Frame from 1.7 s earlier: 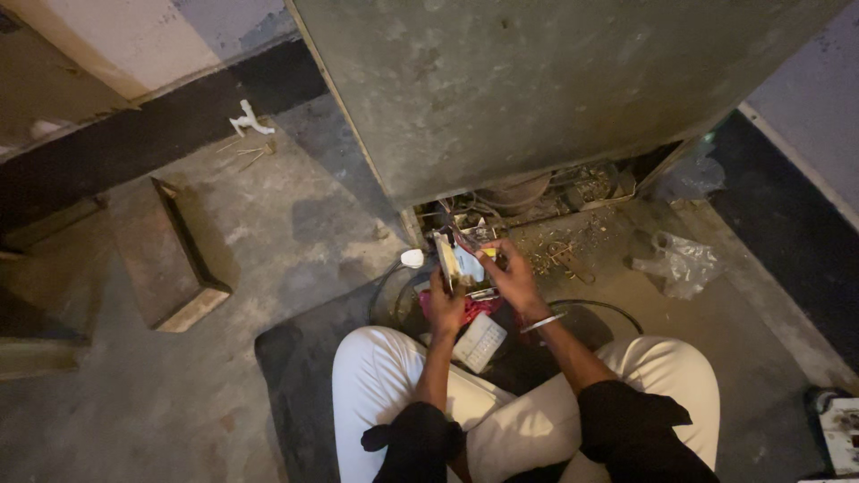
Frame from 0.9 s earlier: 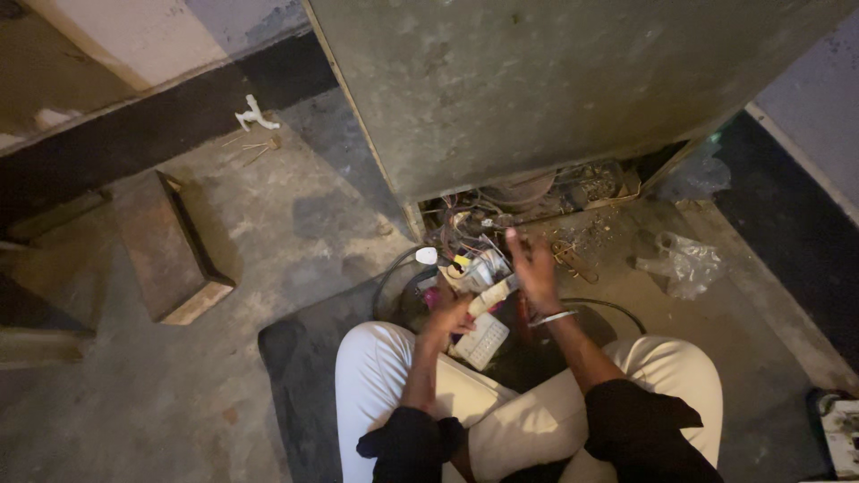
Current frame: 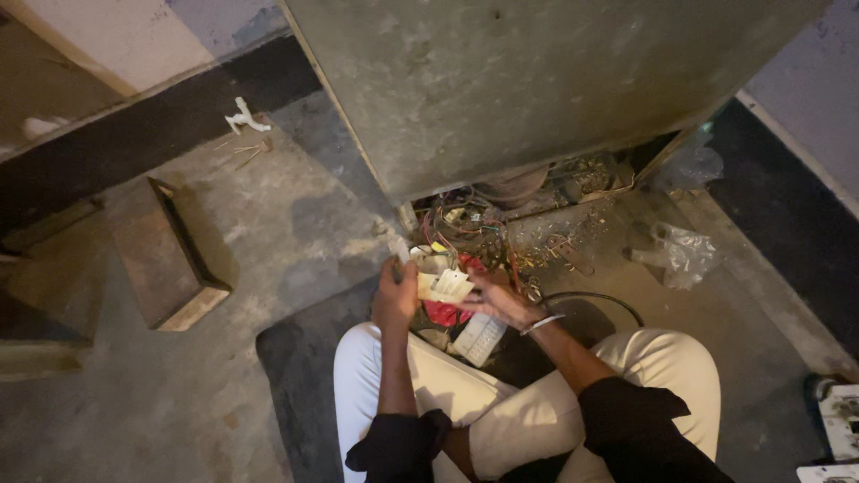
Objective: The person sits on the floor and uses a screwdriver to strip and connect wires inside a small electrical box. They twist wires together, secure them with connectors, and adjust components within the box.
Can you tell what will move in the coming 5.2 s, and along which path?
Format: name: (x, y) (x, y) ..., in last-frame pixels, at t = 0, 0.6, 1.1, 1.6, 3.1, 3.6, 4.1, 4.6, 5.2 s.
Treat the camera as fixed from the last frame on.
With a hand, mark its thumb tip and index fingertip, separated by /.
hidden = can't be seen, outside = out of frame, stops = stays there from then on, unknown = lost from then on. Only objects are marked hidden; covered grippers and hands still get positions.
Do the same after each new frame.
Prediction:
cream plastic electrical box with wires: (440, 280) (444, 274) (432, 271) (431, 271) (429, 266) (429, 268) (428, 267) (430, 268) (436, 276)
black and white compressor relay assembly: hidden (488, 259) (481, 265) (481, 250) (474, 232) (458, 228) (464, 230) hidden hidden
left hand: (413, 267)/(392, 260) (436, 284)/(426, 244) (486, 280)/(475, 258) (457, 288)/(448, 263) (455, 283)/(451, 270) (454, 286)/(447, 268) (451, 285)/(448, 271) (460, 297)/(443, 264) (470, 308)/(452, 297)
right hand: (474, 271)/(464, 273) (473, 274)/(492, 233) (481, 264)/(479, 262) (474, 261)/(472, 250) (491, 233)/(492, 217) (470, 224)/(466, 212) (482, 275)/(483, 272) (475, 312)/(472, 300) (513, 289)/(504, 283)

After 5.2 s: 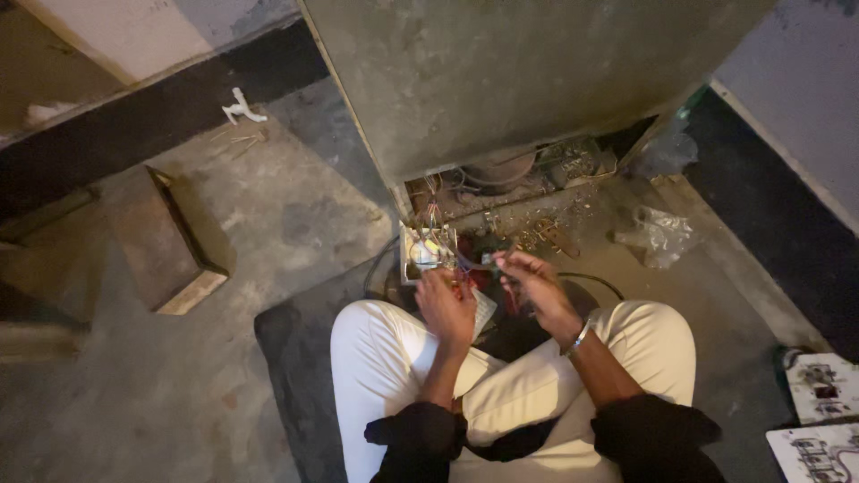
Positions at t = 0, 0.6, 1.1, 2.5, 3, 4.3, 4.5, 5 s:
black and white compressor relay assembly: hidden (487, 296) (491, 267) (481, 262) (490, 263) (489, 277) stops
left hand: (463, 287)/(446, 276) (500, 303)/(481, 274) (447, 266)/(456, 261) (469, 287)/(441, 257) (475, 287)/(455, 262) (484, 296)/(476, 272) (482, 291)/(464, 265) (490, 296)/(465, 264)
right hand: (503, 265)/(495, 260) (510, 304)/(472, 274) (525, 257)/(521, 248) (496, 296)/(514, 236) (498, 290)/(509, 245) (514, 291)/(502, 266) (497, 298)/(502, 265) (502, 297)/(501, 270)

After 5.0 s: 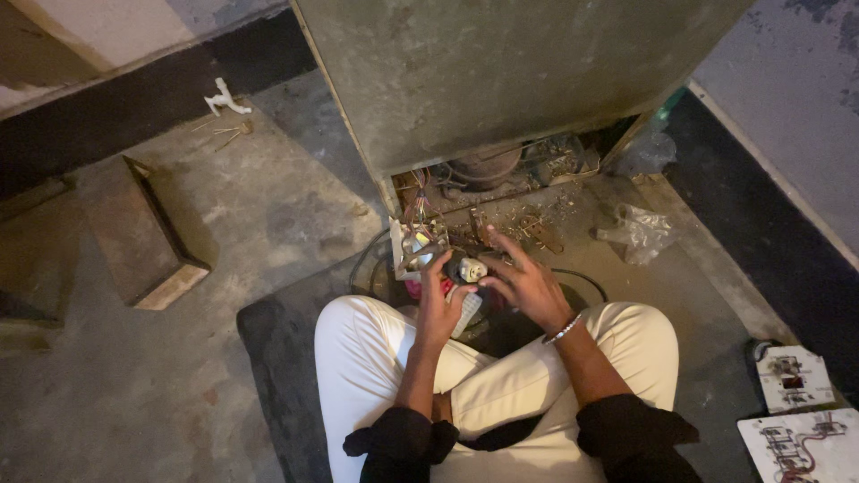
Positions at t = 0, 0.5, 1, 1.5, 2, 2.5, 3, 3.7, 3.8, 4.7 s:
black and white compressor relay assembly: (470, 270) (471, 272) (486, 263) (503, 242) (495, 252) (490, 258) (482, 259) stops
left hand: (473, 287)/(448, 255) (475, 290)/(458, 257) (452, 275)/(441, 254) (462, 275)/(456, 261) (480, 283)/(474, 275) (472, 277)/(468, 264) (461, 276)/(461, 269) (462, 276)/(464, 268) (463, 276)/(463, 266) (459, 274)/(457, 272)
right hand: (484, 288)/(483, 261) (483, 285)/(483, 261) (498, 267)/(497, 243) (526, 239)/(511, 244) (517, 247)/(501, 251) (509, 247)/(495, 256) (486, 282)/(486, 242) (485, 286)/(484, 239) (485, 284)/(487, 241) (478, 284)/(486, 244)

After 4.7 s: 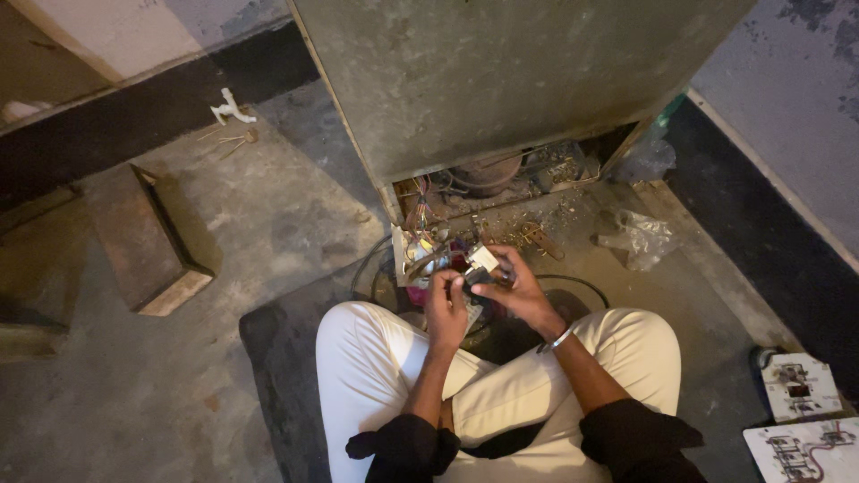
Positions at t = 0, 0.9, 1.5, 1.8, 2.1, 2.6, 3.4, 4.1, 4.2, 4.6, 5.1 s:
left hand: (458, 279)/(456, 278) (457, 279)/(458, 259) (458, 276)/(457, 273) (457, 278)/(456, 275) (455, 281)/(453, 275) (460, 281)/(457, 276) (460, 283)/(461, 280) (458, 280)/(460, 276) (459, 279)/(463, 277) stops
right hand: (477, 290)/(485, 250) (492, 267)/(478, 250) (491, 270)/(477, 258) (489, 270)/(480, 254) (484, 277)/(475, 253) (484, 282)/(474, 251) (483, 287)/(475, 254) (484, 281)/(475, 253) (485, 279)/(478, 252) (485, 273)/(474, 260) (485, 274)/(471, 267)

